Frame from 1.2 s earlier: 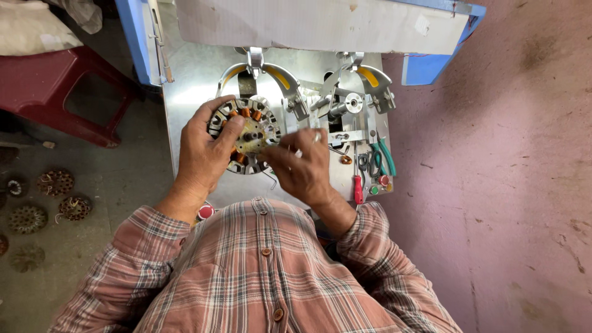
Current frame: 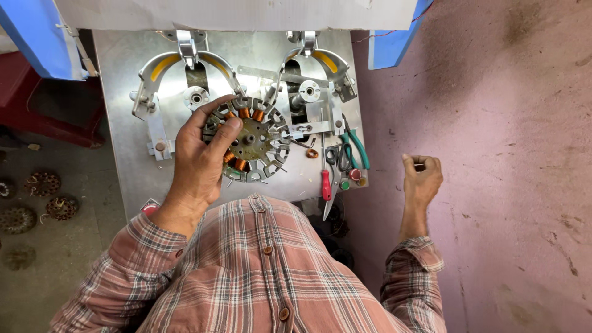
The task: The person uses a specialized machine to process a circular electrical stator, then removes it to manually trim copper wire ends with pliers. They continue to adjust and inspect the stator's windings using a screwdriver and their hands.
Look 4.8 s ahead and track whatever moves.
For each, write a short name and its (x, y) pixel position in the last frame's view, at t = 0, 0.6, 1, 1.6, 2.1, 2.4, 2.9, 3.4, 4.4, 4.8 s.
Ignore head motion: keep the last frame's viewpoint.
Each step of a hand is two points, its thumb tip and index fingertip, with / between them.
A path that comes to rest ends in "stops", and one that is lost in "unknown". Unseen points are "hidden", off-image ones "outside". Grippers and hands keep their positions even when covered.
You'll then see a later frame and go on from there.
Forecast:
round stator with copper windings: (246, 140) (243, 147) (236, 152) (246, 163) (224, 164) (216, 163) (221, 167) (225, 177) (243, 180) (246, 173)
left hand: (236, 122)/(234, 101) (233, 135)/(224, 110) (216, 135)/(220, 126) (215, 141)/(232, 143) (200, 150)/(205, 143) (183, 154)/(199, 142) (177, 156)/(190, 158) (208, 166)/(212, 158) (246, 192)/(247, 171) (254, 179)/(250, 163)
right hand: (405, 155)/(411, 160) (338, 164)/(343, 166) (288, 185)/(295, 168) (271, 190)/(282, 161) (260, 186)/(264, 153) (260, 182)/(253, 154) (264, 167)/(254, 144) (262, 171)/(252, 148) (268, 181)/(265, 163) (270, 171)/(270, 151)

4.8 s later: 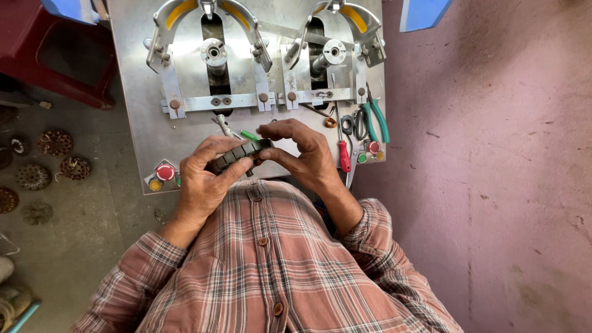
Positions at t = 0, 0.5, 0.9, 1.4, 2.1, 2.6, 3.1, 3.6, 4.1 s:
round stator with copper windings: (240, 155) (238, 151) (231, 140) (218, 124) (208, 117) (198, 112) (197, 116) (200, 119) (213, 119)
long red-handled screwdriver: (341, 138) (338, 140) (338, 152) (305, 189) (289, 187) (282, 189) (280, 192) stops
left hand: (248, 162)/(244, 145) (231, 152)/(230, 132) (230, 145)/(227, 122) (229, 134)/(218, 108) (222, 125)/(205, 99) (214, 121)/(194, 94) (210, 125)/(192, 99) (212, 128)/(197, 102) (225, 127)/(212, 102)
right hand: (266, 154)/(267, 132) (332, 163)/(343, 145) (342, 177)/(348, 167) (328, 219)/(335, 201) (317, 225)/(318, 203) (309, 226)/(309, 205) (305, 231)/(306, 202) (306, 235)/(308, 205) (307, 236)/(309, 205)

